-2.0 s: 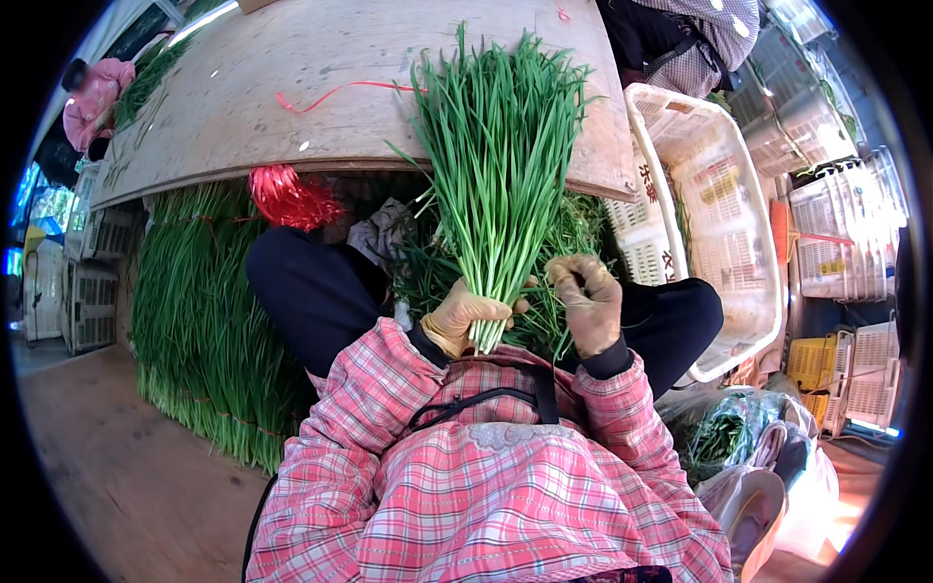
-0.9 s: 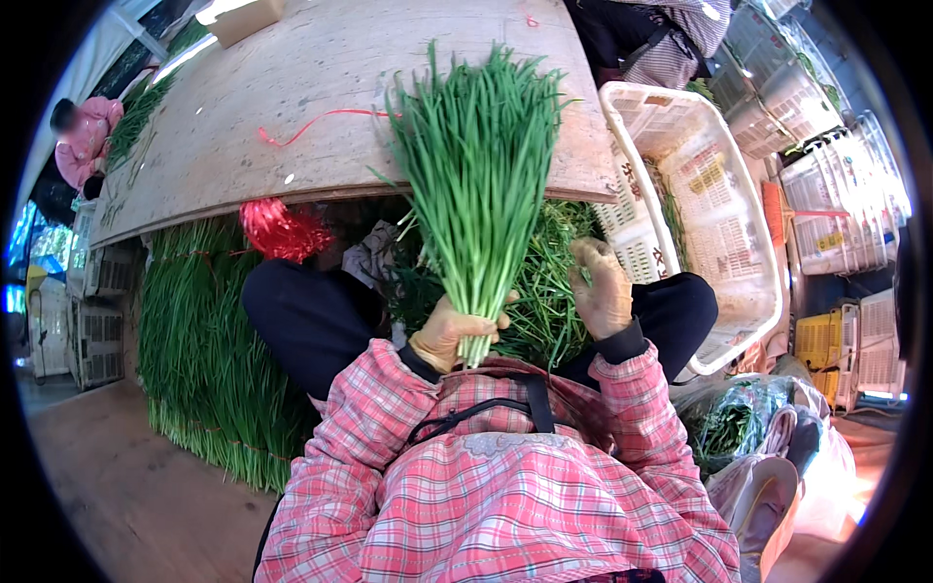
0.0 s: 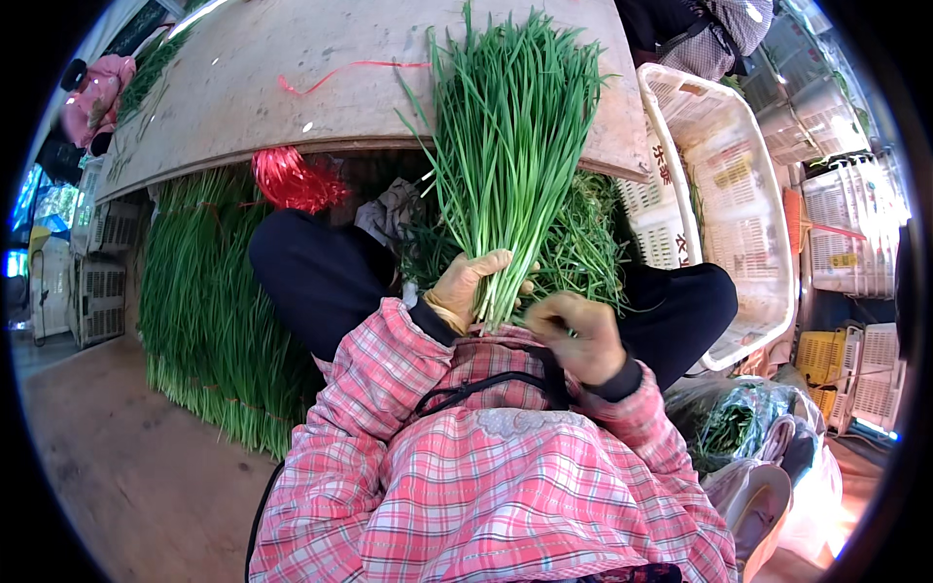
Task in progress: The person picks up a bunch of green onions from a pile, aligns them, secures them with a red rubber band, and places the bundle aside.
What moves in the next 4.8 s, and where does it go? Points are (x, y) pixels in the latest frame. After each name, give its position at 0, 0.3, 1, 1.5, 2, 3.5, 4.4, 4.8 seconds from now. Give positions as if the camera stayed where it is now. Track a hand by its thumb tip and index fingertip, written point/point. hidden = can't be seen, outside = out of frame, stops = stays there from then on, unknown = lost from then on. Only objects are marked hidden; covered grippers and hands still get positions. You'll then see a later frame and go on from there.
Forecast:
large bunch of green onions: (506, 175) (512, 164) (512, 170) (507, 159) (461, 159) (467, 145) (597, 189) (590, 185)
left hand: (503, 251)/(525, 256) (500, 251)/(535, 261) (510, 300)/(515, 252) (504, 315)/(509, 257) (432, 349)/(436, 276) (368, 355)/(370, 266) (521, 269)/(533, 208) (530, 231)/(525, 204)
right hand: (537, 324)/(538, 320) (525, 324)/(542, 286) (537, 238)/(540, 213) (539, 226)/(538, 213) (576, 187)/(561, 178) (659, 169)/(654, 166) (545, 230)/(536, 209) (546, 270)/(537, 236)

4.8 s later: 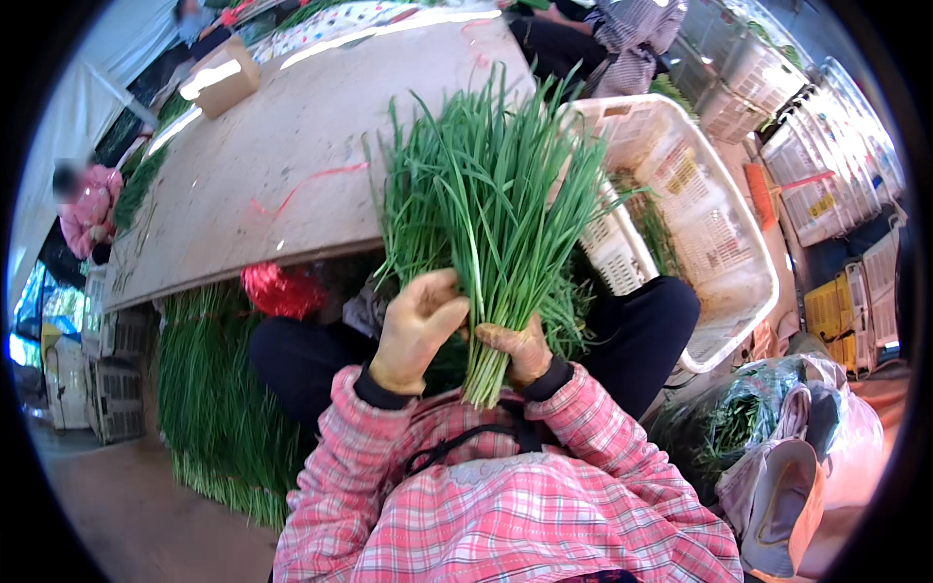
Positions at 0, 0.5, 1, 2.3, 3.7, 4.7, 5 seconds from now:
large bunch of green onions: (507, 248) (512, 285) (502, 260) (416, 228) (429, 322) (430, 370) (412, 362)
left hand: (461, 301)/(456, 279) (451, 327)/(451, 306) (521, 361)/(488, 276) (357, 301)/(325, 236) (375, 308)/(411, 269) (415, 355)/(432, 331) (399, 342)/(416, 324)
right hand: (482, 331)/(474, 303) (485, 337)/(475, 315) (474, 352)/(473, 315) (598, 237)/(598, 232) (481, 317)/(459, 293) (456, 250)/(441, 246) (496, 250)/(483, 237)

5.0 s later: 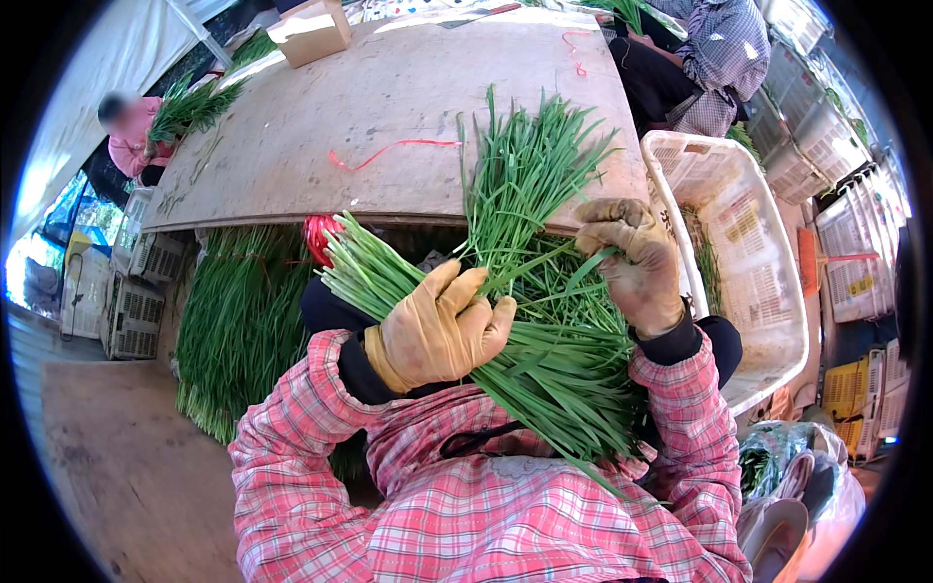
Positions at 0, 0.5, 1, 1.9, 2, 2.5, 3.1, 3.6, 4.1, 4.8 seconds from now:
large bunch of green onions: (488, 343) (485, 376) (475, 368) (500, 267) (501, 283) (517, 305) (498, 278) (343, 108) (390, 147) (391, 139)
left hand: (479, 321)/(503, 306) (507, 363)/(526, 358) (439, 318)/(463, 304) (439, 364)/(461, 329) (445, 372)/(466, 337) (449, 390)/(470, 359) (445, 362)/(466, 319) (360, 132)/(356, 127) (347, 163)/(341, 154) (404, 191)/(344, 167)
right hand: (589, 254)/(584, 238) (604, 194)/(605, 188) (599, 288)/(591, 266) (702, 247)/(700, 231) (619, 264)/(633, 222) (653, 233)/(658, 213) (662, 199)/(660, 190) (460, 154)/(462, 137) (473, 175)/(475, 173) (418, 166)/(420, 160)

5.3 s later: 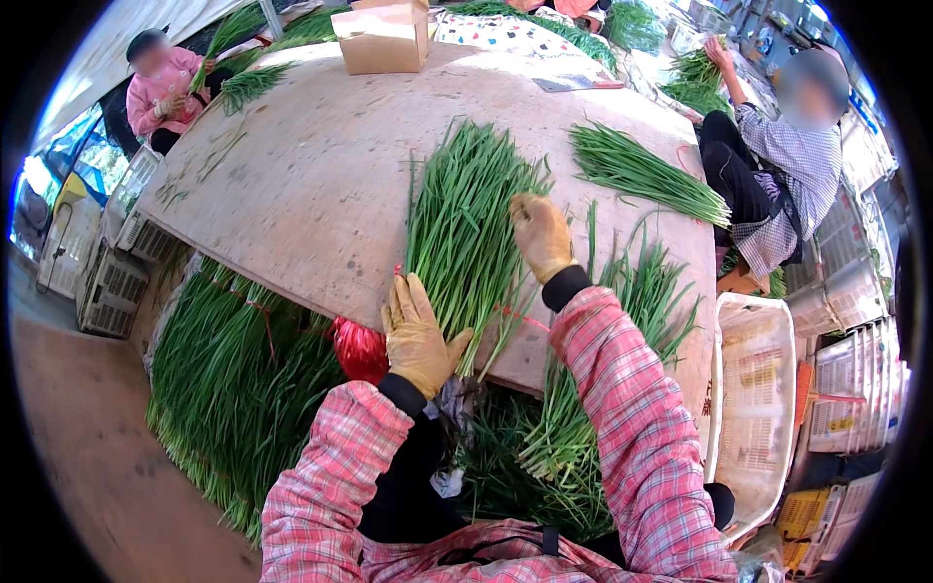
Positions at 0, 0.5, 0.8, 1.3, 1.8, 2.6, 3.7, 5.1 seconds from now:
large bunch of green onions: (466, 233) (475, 227) (485, 236) (783, 497) stops
smaller bunch of green onions: (605, 357) (605, 357) (605, 357) (605, 357) (629, 387) (658, 424) (561, 479) (562, 438)
left hand: (466, 331)/(409, 277) (460, 337)/(415, 281) (465, 331)/(418, 276) (475, 374)/(463, 354) (575, 464)/(582, 436) (689, 476)/(704, 412) (605, 389)/(609, 423) (572, 340)/(600, 336)
right hand: (515, 212)/(513, 203) (531, 178)/(525, 177) (603, 179)/(593, 180) (606, 466)/(608, 461) (600, 435)/(599, 425) (623, 516)/(668, 454) (580, 561)/(561, 516) (583, 513)/(580, 494)

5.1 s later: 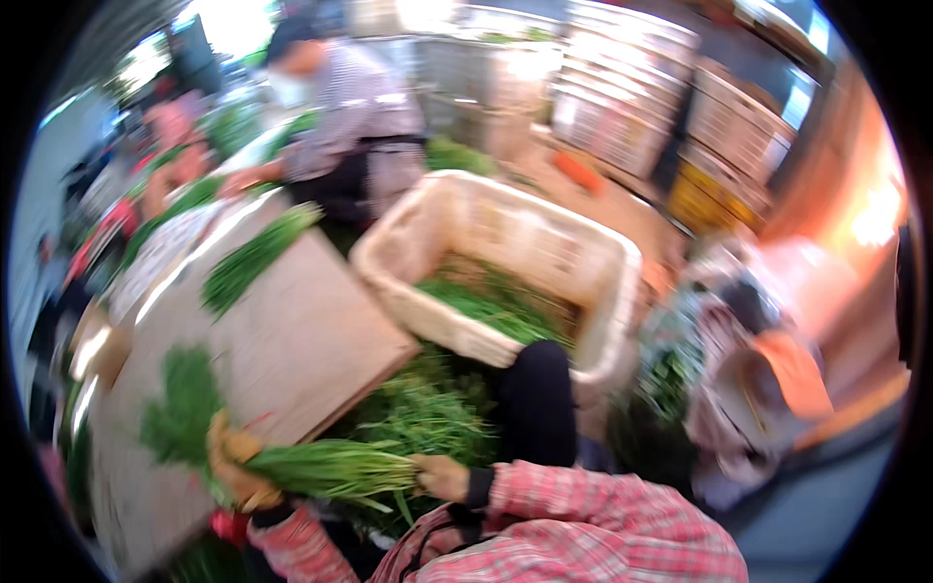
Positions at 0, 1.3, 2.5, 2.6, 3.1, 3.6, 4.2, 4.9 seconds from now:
smaller bunch of green onions: (299, 466) (268, 448) (287, 442) (288, 440) (284, 439) (287, 439) (281, 438) (297, 438)
translucent pink plastic bag: (795, 284) (795, 284) (795, 284) (803, 277) (788, 274) (777, 331) (777, 324) (733, 313)
left hand: (214, 428)/(219, 412) (218, 376)/(228, 367) (254, 395)/(259, 393) (260, 392)/(265, 388) (250, 389)/(257, 385) (255, 385)/(264, 387) (248, 387)/(256, 389) (264, 393)/(267, 397)
right hand: (419, 479)/(402, 471) (446, 453)/(448, 446) (790, 279)/(810, 254) (793, 298)/(804, 281) (810, 278)/(816, 245) (751, 377)/(752, 363) (742, 368)/(745, 357) (606, 400)/(604, 378)

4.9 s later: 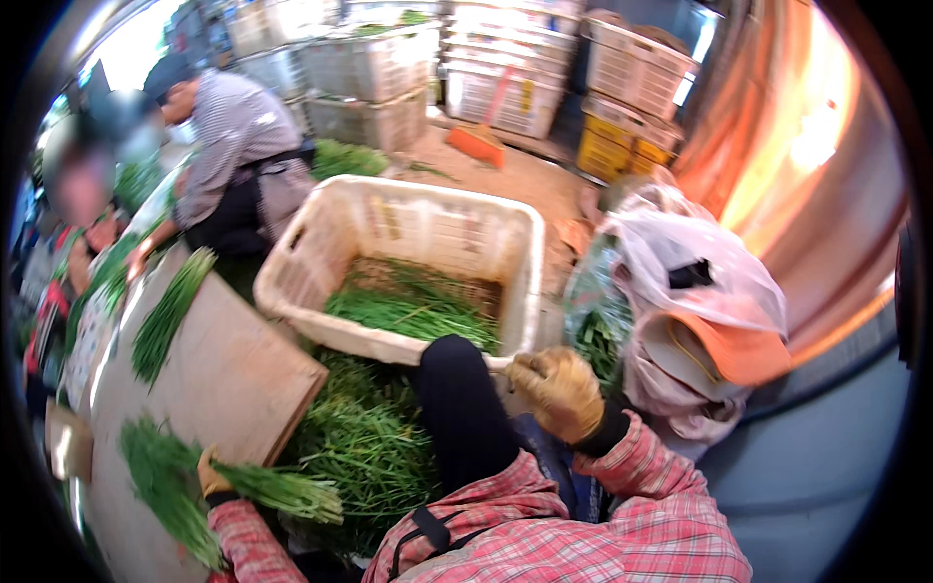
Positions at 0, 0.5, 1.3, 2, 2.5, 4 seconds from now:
smaller bunch of green onions: (255, 484) (256, 523) (256, 553) (248, 574) (252, 568) outside
left hand: (210, 449)/(214, 453) (185, 498)/(185, 481) (205, 550)/(200, 535) (198, 579)/(192, 564) (202, 581)/(197, 570) (200, 580)/(203, 579)
right hand: (518, 392)/(508, 371) (323, 544)/(294, 513) (342, 518)/(313, 484) (347, 472)/(337, 454) (332, 445)/(341, 443) (314, 550)/(289, 533)

